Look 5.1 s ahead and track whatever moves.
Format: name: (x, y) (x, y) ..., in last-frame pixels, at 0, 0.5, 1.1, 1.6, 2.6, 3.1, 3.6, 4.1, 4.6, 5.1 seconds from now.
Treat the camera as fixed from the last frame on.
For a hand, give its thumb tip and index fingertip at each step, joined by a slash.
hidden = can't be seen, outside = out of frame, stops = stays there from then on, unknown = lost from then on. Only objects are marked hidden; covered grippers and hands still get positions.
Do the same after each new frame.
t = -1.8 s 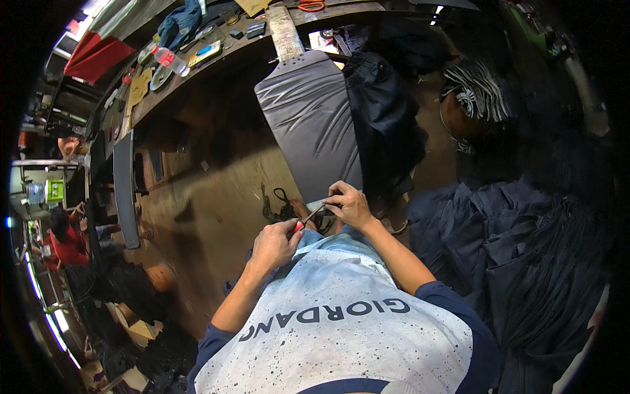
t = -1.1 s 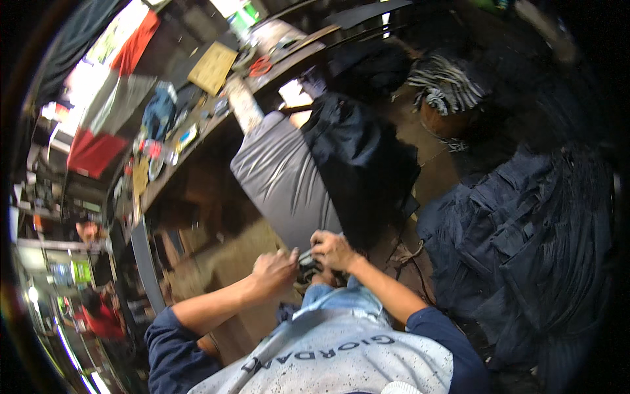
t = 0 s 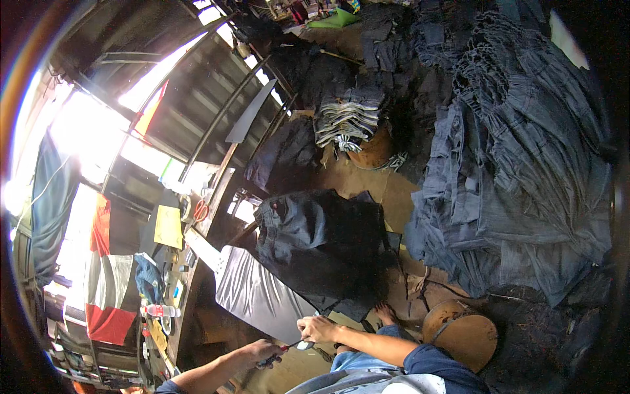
red-handled screwdriver: (282, 351) (287, 354) (291, 351) (288, 349) (289, 350) (295, 347) (295, 344) (292, 348) (285, 352) (294, 363)
left hand: (282, 356)/(284, 354) (286, 365)/(283, 363) (282, 366)/(283, 357) (292, 364)/(290, 353) (287, 363)/(287, 356) (287, 358)/(287, 352) (289, 357)/(289, 351) (292, 359)/(296, 353) (285, 365)/(285, 356) (292, 374)/(290, 362)

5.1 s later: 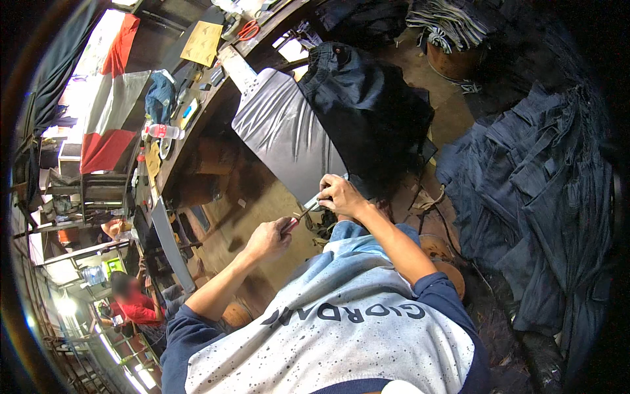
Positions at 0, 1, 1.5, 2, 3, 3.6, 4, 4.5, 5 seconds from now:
red-handled screwdriver: (293, 223) (299, 201) (315, 199) (317, 201) (296, 204) (294, 205) (298, 208) stops
left hand: (287, 236)/(289, 220) (283, 210)/(290, 201) (296, 210)/(298, 208) (301, 217)/(311, 211) (296, 216)/(298, 201) (292, 218)/(298, 210) (295, 221)/(299, 214) (285, 219)/(296, 209) (287, 222)/(293, 208)

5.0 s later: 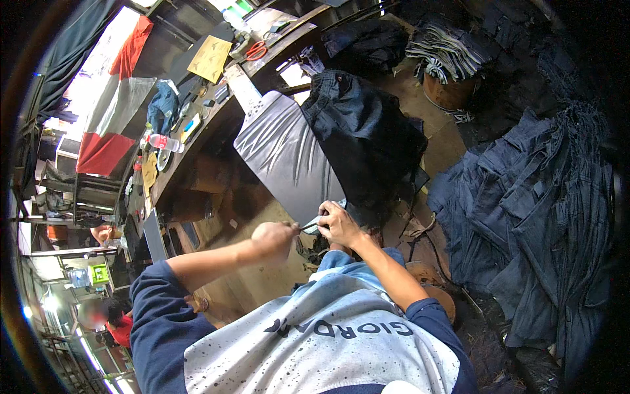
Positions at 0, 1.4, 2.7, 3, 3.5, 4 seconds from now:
red-handled screwdriver: (298, 229) (293, 227) (282, 215) (254, 200) (222, 137) hidden
left hand: (284, 243)/(290, 230) (292, 240)/(292, 236) (273, 228)/(286, 210) (255, 219)/(248, 194) (206, 211)/(192, 199) (236, 263)/(239, 269)
right hand: (320, 227)/(321, 224) (321, 228)/(339, 212) (335, 215)/(354, 199) (268, 210)/(272, 203) (216, 137)/(223, 138) (231, 89)/(234, 84)

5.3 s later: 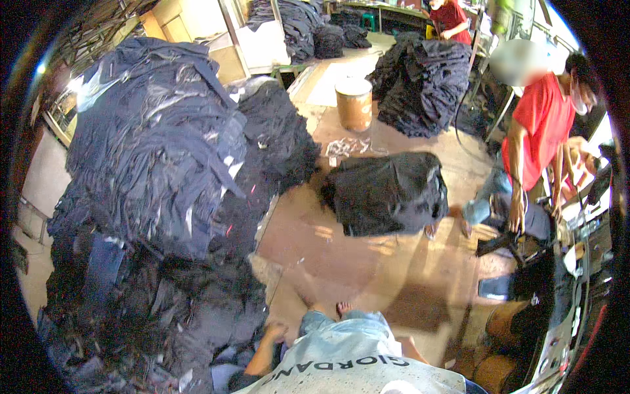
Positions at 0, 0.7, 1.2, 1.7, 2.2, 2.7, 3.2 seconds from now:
left hand: (288, 325)/(287, 328) (284, 169)/(286, 166) (279, 98)/(281, 103) (279, 106)/(283, 109) (285, 115)/(290, 120) (295, 88)/(301, 89) (275, 81)/(278, 84)
right hand: (395, 332)/(396, 336) (352, 224)/(353, 230) (361, 142)/(362, 147) (354, 103)/(355, 105) (328, 80)/(329, 81) (261, 67)/(262, 68) (229, 88)/(228, 91)

